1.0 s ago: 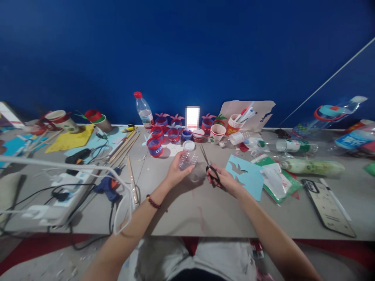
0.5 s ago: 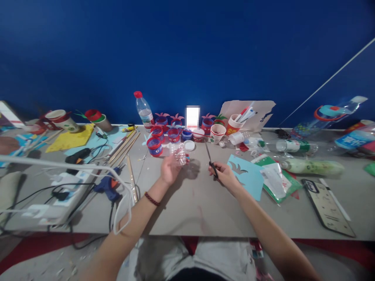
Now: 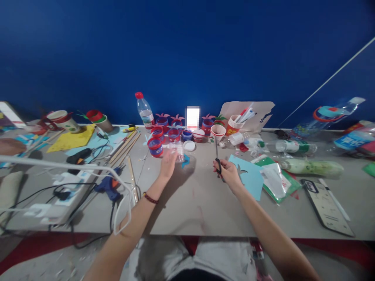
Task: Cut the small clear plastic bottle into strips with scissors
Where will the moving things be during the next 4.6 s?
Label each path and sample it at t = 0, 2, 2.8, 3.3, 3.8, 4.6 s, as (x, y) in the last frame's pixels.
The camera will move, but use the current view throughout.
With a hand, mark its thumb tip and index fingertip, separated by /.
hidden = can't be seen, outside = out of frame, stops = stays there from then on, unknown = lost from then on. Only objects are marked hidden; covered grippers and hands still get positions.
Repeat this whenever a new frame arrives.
black-handled scissors: (218, 162) (201, 195) stops
small blue paper scrap: (186, 161) (186, 161) (178, 164) hidden hidden hidden
right hand: (212, 161)/(213, 168) (200, 185)/(200, 185) (179, 162)/(179, 159) (178, 147)/(176, 147) (203, 151)/(202, 148) (214, 170)/(211, 165)

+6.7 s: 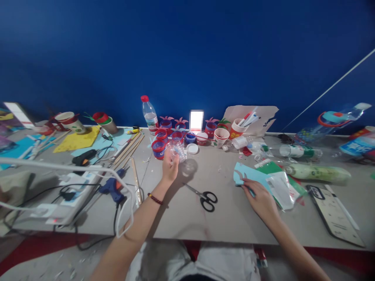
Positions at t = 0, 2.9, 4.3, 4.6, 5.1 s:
small clear plastic bottle: (177, 151) (183, 156) (185, 156) stops
light blue paper sheet with cutouts: (252, 177) (274, 155) stops
clear plastic packaging bag: (282, 188) hidden (253, 150) stops
crumpled white tissue with red stains: hidden hidden (238, 157) (233, 168) (242, 160)
left hand: (177, 154)/(173, 145) (184, 159)/(180, 149) (186, 160)/(182, 150) stops

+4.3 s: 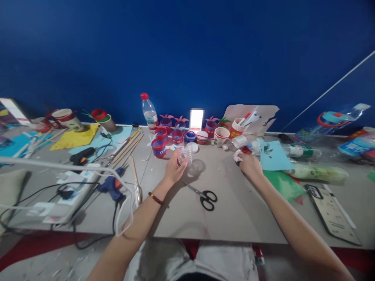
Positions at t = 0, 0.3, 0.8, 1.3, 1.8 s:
crumpled white tissue with red stains: (238, 156) (233, 168) (242, 159) (225, 174) (217, 154)
right hand: (243, 163)/(238, 158) (242, 174)/(231, 168) (246, 164)/(240, 158) (235, 180)/(220, 171) (226, 159)/(214, 153)

